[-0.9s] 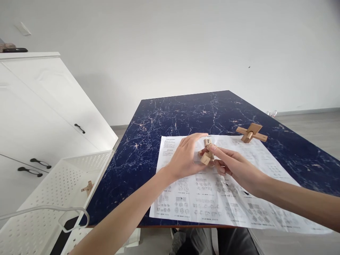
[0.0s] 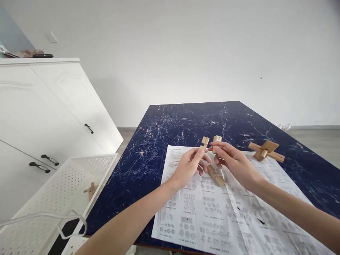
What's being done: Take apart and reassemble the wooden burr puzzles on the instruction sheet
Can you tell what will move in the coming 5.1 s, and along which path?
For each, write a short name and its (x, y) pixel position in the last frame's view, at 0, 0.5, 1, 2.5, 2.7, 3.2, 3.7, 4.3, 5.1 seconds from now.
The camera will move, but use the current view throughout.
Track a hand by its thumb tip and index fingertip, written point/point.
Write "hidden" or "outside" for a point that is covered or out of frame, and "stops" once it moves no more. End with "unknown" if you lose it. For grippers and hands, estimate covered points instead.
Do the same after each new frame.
notched wooden piece marked 3: (216, 144) (210, 142) (206, 149) (204, 145) (203, 145) (203, 147) (204, 146) (204, 147) (202, 148)
left hand: (208, 148)/(210, 154) (202, 142)/(205, 150) (210, 147)/(210, 152) (208, 146)/(207, 151) (208, 147)/(206, 151) (209, 147)/(206, 153) (210, 148)/(208, 152) (209, 147)/(208, 152) (206, 143)/(206, 159)
right hand: (215, 146)/(211, 148) (214, 144)/(214, 138) (213, 146)/(208, 148) (211, 149)/(208, 146) (211, 149)/(208, 146) (212, 150)/(208, 146) (211, 148)/(209, 145) (212, 151)/(208, 147) (214, 151)/(207, 149)

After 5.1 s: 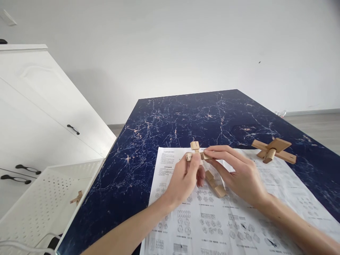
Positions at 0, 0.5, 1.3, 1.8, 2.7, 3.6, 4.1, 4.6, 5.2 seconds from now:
notched wooden piece marked 1: (195, 148) (196, 150) (197, 150) (197, 151) (210, 151) (208, 149) (184, 141) (186, 141) (201, 147)
notched wooden piece marked 2: (216, 186) (216, 186) (216, 186) (216, 186) (216, 186) (216, 186) (216, 186) (218, 194) (215, 160)
notched wooden piece marked 3: (198, 156) (200, 156) (202, 156) (201, 155) (203, 157) (203, 157) (185, 148) (187, 149) (193, 153)
left hand: (202, 152)/(203, 168) (195, 147)/(199, 168) (195, 150)/(199, 163) (194, 152)/(198, 164) (207, 160)/(206, 162) (208, 159)/(204, 165) (188, 146)/(188, 157) (189, 146)/(189, 157) (194, 148)/(196, 160)
right hand: (213, 158)/(204, 157) (211, 160)/(202, 157) (209, 158)/(207, 161) (209, 159)/(205, 155) (209, 160)/(208, 162) (208, 159)/(206, 158) (207, 157)/(211, 159) (205, 183)/(205, 179) (221, 148)/(211, 147)

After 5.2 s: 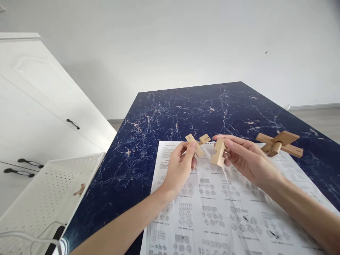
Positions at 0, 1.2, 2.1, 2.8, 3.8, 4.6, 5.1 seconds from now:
notched wooden piece marked 1: (203, 140) (203, 138) (209, 141) (214, 143) (215, 145) (210, 142) (209, 140)
notched wooden piece marked 2: (219, 152) (219, 140) (206, 147) (209, 149) (209, 149) (209, 151) (207, 149)
notched wooden piece marked 3: (195, 146) (201, 147) (200, 151) (203, 154) (204, 155) (201, 151) (200, 151)
left hand: (196, 141)/(198, 153) (209, 148)/(206, 149) (213, 158)/(208, 158) (217, 162)/(209, 163) (219, 162)/(210, 165) (214, 157)/(208, 161) (214, 155)/(208, 158)
right hand: (224, 141)/(213, 139) (222, 144)/(219, 140) (215, 158)/(210, 154) (214, 159)/(212, 156) (216, 159)/(215, 157) (216, 156)/(209, 150) (216, 157)/(211, 150)

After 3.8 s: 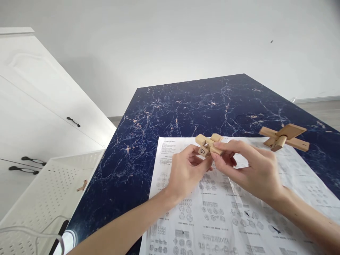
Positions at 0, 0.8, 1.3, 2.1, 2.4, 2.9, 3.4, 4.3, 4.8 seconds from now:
notched wooden piece marked 1: (215, 140) (210, 137) (208, 135) (208, 134) (203, 131) (210, 132) stops
notched wooden piece marked 3: (204, 151) (201, 147) (199, 146) (199, 145) (199, 142) (204, 143) (204, 147) (203, 144) (202, 142)
left hand: (219, 157)/(210, 160) (214, 153)/(208, 156) (214, 150)/(207, 154) (217, 148)/(210, 151) (210, 143)/(210, 149) (215, 147)/(216, 153) (221, 152)/(213, 153) (220, 151)/(212, 152) (216, 148)/(210, 152)
right hand: (216, 154)/(215, 152) (216, 151)/(209, 145) (216, 152)/(211, 145) (217, 150)/(217, 142) (218, 142)/(218, 143) (218, 141)/(230, 163) (220, 136)/(234, 162) (217, 139)/(227, 162) (216, 142)/(222, 164)

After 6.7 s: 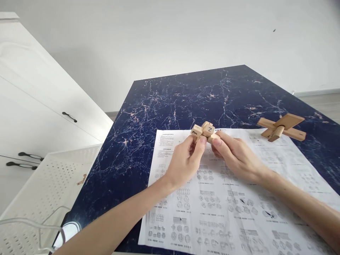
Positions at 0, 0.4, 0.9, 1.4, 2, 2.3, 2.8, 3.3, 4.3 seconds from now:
notched wooden piece marked 1: (212, 138) (209, 127) (211, 129) (208, 127) (202, 126) (210, 129) (206, 127) (218, 134) (212, 129)
notched wooden piece marked 2: (209, 129) (211, 134) (214, 139) (212, 137) (208, 133) (215, 139) (210, 136) (221, 146) (215, 140)
notched wooden piece marked 3: (198, 132) (199, 133) (202, 136) (200, 135) (194, 136) (200, 137) (196, 132) (206, 137) (202, 132)
left hand: (207, 136)/(201, 153) (210, 139)/(210, 150) (208, 141)/(209, 159) (207, 140)/(199, 158) (206, 139)/(202, 159) (210, 143)/(208, 158) (209, 141)/(201, 158) (216, 149)/(207, 164) (211, 143)/(202, 159)
right hand: (212, 137)/(221, 153) (214, 137)/(215, 157) (214, 144)/(213, 156) (210, 143)/(221, 156) (205, 145)/(211, 150) (212, 143)/(210, 153) (212, 140)/(208, 137) (216, 148)/(209, 151) (210, 144)/(206, 139)

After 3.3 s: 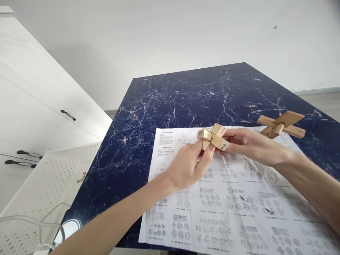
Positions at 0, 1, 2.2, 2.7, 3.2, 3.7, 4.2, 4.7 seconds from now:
notched wooden piece marked 1: (217, 131) (212, 126) (231, 119) (241, 117) stops
notched wooden piece marked 2: (220, 143) (214, 137) (235, 115) (244, 115) (245, 112) stops
notched wooden piece marked 3: (205, 135) (201, 130) (226, 114) (238, 114) stops
large wooden cross burr puzzle: (282, 125) (282, 125) (282, 125) (281, 112) (270, 114) stops
left hand: (216, 146)/(206, 162) (210, 140)/(201, 156) (210, 145)/(208, 147) (210, 147)/(208, 149) (211, 149)/(210, 154) (211, 153)/(208, 158) (210, 154)/(207, 157) (201, 140)/(182, 152)
right hand: (216, 145)/(208, 148) (209, 141)/(205, 137) (233, 115)/(236, 117) (244, 117)/(241, 114) (209, 144)/(206, 148) (209, 145)/(204, 146) (211, 140)/(206, 142) (210, 141)/(204, 141)

